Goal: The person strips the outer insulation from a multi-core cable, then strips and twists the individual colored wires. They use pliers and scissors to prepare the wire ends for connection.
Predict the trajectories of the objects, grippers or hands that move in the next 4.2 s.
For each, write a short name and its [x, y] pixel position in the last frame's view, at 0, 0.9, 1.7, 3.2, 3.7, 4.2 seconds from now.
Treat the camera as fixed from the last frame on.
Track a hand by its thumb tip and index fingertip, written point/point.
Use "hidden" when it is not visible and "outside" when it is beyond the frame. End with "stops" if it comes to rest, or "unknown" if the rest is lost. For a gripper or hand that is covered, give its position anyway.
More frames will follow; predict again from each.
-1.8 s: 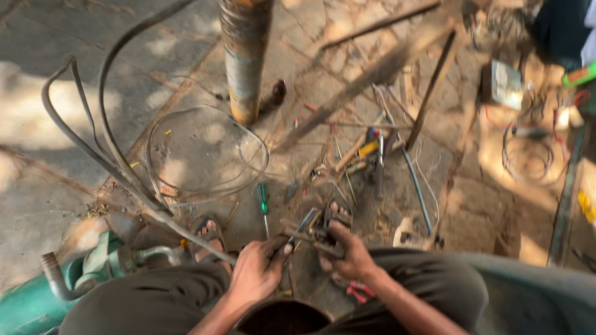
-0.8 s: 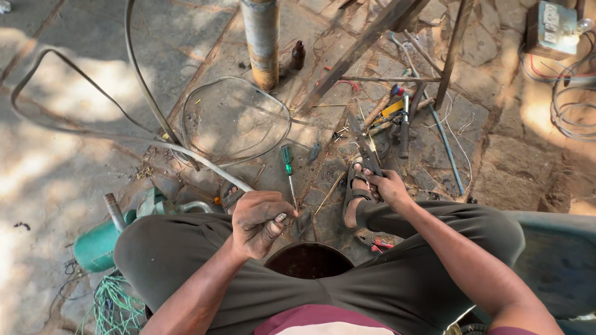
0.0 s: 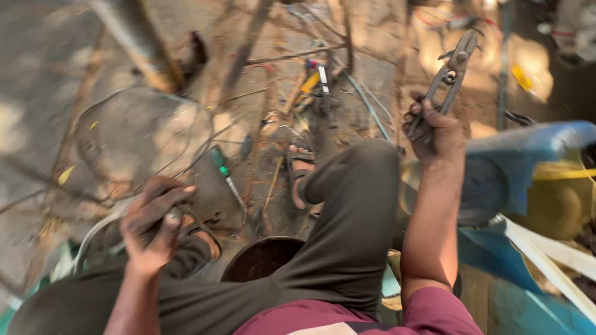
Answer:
grey multi-core cable: [98, 228] [91, 186] [184, 185] [120, 211] [151, 205] [147, 209]
dark metal snips: [447, 79] [355, 194] [354, 186] hidden hidden hidden
red-handled pliers: [334, 212] [334, 212] [339, 220] [268, 146] [267, 153] [253, 149]
left hand: [179, 214]/[188, 192] [179, 173]/[175, 171] [166, 181]/[169, 191] [234, 162]/[222, 154] [239, 143]/[234, 145] [235, 138]/[231, 138]
right hand: [426, 104]/[416, 97] [337, 194]/[352, 200] [334, 230]/[340, 223] [275, 180]/[263, 163] [257, 188]/[257, 174] [238, 171]/[235, 153]

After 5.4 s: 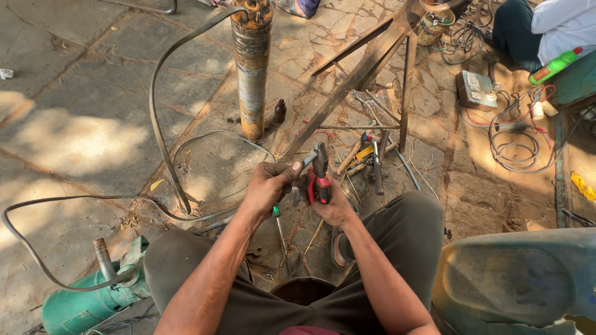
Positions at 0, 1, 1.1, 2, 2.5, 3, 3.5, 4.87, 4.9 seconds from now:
grey multi-core cable: [212, 216] [207, 213] [207, 213] [229, 215] [233, 213] [241, 214] [226, 220] [210, 219] [210, 219]
red-handled pliers: [319, 178] [307, 187] [305, 185] [305, 182] [305, 182] [318, 183] [308, 179] [304, 186] [303, 186]
left hand: [298, 164]/[296, 184] [287, 166]/[279, 188] [286, 164]/[280, 187] [295, 162]/[295, 172] [302, 164]/[300, 170] [317, 174]/[317, 180] [297, 162]/[295, 178] [295, 180]/[286, 185] [298, 183]/[287, 183]
right hand: [309, 204]/[302, 185] [310, 222]/[298, 190] [304, 220]/[296, 187] [297, 214]/[298, 181] [291, 204]/[294, 187] [280, 207]/[295, 192] [305, 200]/[302, 174] [300, 218]/[296, 194] [300, 218]/[296, 194]

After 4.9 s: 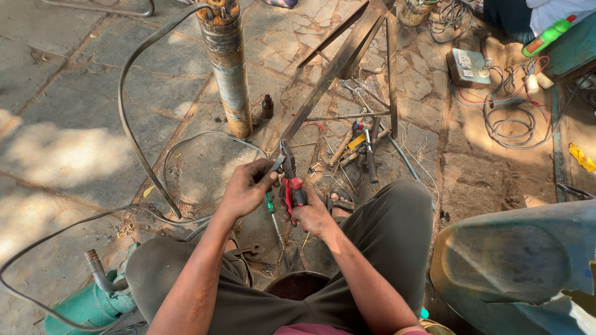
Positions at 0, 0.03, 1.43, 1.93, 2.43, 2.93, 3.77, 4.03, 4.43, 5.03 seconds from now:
grey multi-core cable: [196, 221] [195, 222] [214, 224] [221, 214] [214, 211] [211, 206] [175, 226] [180, 235] [176, 231] [93, 237]
red-handled pliers: [292, 181] [291, 181] [299, 146] [304, 134] [292, 139] [297, 140] [278, 167] [270, 179] [273, 176] [216, 181]
left hand: [280, 175]/[271, 181] [283, 178]/[272, 180] [278, 175]/[278, 165] [281, 161]/[278, 151] [271, 159]/[269, 152] [277, 158]/[275, 148] [222, 144]/[227, 148] [219, 147]/[229, 152] [229, 153]/[234, 158] [161, 149]/[163, 161]
right hand: [290, 213]/[285, 189] [290, 212]/[285, 189] [288, 170]/[291, 166] [289, 157]/[286, 154] [283, 142]/[277, 128] [275, 142]/[270, 129] [291, 192]/[280, 171] [289, 202]/[274, 175] [297, 204]/[285, 177] [249, 203]/[241, 184]

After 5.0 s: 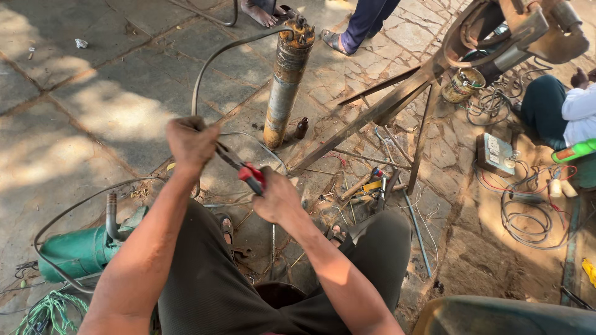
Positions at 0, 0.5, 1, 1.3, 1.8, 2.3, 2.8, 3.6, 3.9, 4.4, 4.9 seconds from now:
grey multi-core cable: [130, 181] [90, 198] [121, 190] [114, 194] [115, 184] [228, 179] [243, 180] [263, 213] [257, 218] [254, 205] [200, 209]
red-handled pliers: [245, 171] [176, 189] [223, 188] [216, 185] [274, 185] [399, 245] [379, 235] [324, 217] [311, 207] [317, 212] [318, 169]
left hand: [211, 130]/[209, 140] [136, 137]/[131, 132] [206, 132]/[191, 153] [188, 137]/[184, 144] [227, 173]/[232, 180] [315, 291]/[335, 276] [326, 284]/[323, 224] [325, 227]/[329, 202] [320, 216]/[321, 192] [309, 305]/[319, 296] [259, 172]/[257, 163]
right hand: [266, 199]/[264, 181] [198, 213]/[208, 199] [245, 217]/[249, 201] [237, 215]/[243, 200] [289, 208]/[284, 179] [382, 205]/[399, 202] [356, 208]/[369, 202] [308, 198]/[313, 188] [300, 201]/[305, 190] [308, 207]/[308, 190] [305, 189]/[302, 182]

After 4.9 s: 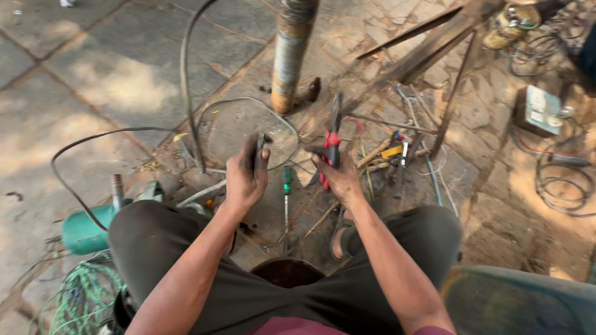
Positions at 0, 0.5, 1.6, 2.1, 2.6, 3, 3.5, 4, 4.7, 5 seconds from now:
grey multi-core cable: [200, 194] [228, 187] [230, 200] [218, 193] [215, 183] [133, 138] [203, 184] [224, 159] [199, 179] [202, 171]
red-handled pliers: [332, 141] [329, 135] [322, 130] [318, 142] [308, 161] [302, 170] [307, 166] [305, 175] [307, 178] [325, 171]
left hand: [263, 150]/[261, 139] [293, 158]/[297, 151] [289, 147]/[288, 164] [272, 133]/[275, 133] [271, 133]/[267, 129] [198, 100]/[211, 106] [263, 128]/[263, 123] [207, 108]/[213, 106] [254, 127]/[245, 143] [264, 140]/[261, 150]
right hand: [316, 164]/[313, 156] [300, 160]/[302, 150] [297, 151]/[299, 142] [319, 167]/[314, 155] [320, 187]/[313, 164] [316, 197]/[309, 179] [320, 193]/[315, 168] [318, 199]/[308, 178] [322, 200]/[311, 181] [332, 194]/[323, 177]

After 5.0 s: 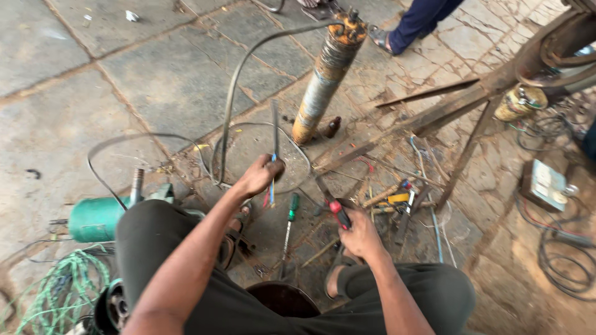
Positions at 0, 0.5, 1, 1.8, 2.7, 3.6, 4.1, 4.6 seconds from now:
grey multi-core cable: [219, 183] [194, 213] [193, 214] [217, 189] [230, 198] [216, 197] [217, 211] [226, 212]
red-handled pliers: [334, 205] [317, 220] [311, 219] [317, 201] [336, 209] [317, 215] [320, 222] [360, 206]
left hand: [283, 165]/[277, 174] [298, 220]/[287, 224] [293, 219]/[284, 224] [282, 209]/[276, 204] [306, 169]/[306, 177] [297, 225]/[297, 222] [281, 248]/[279, 238] [301, 211]/[300, 215]
right hand: [338, 228]/[331, 210] [328, 249]/[325, 221] [306, 237]/[307, 223] [318, 212]/[314, 194] [326, 212]/[326, 203] [307, 233]/[319, 235] [321, 244]/[336, 243] [341, 211]/[341, 210]

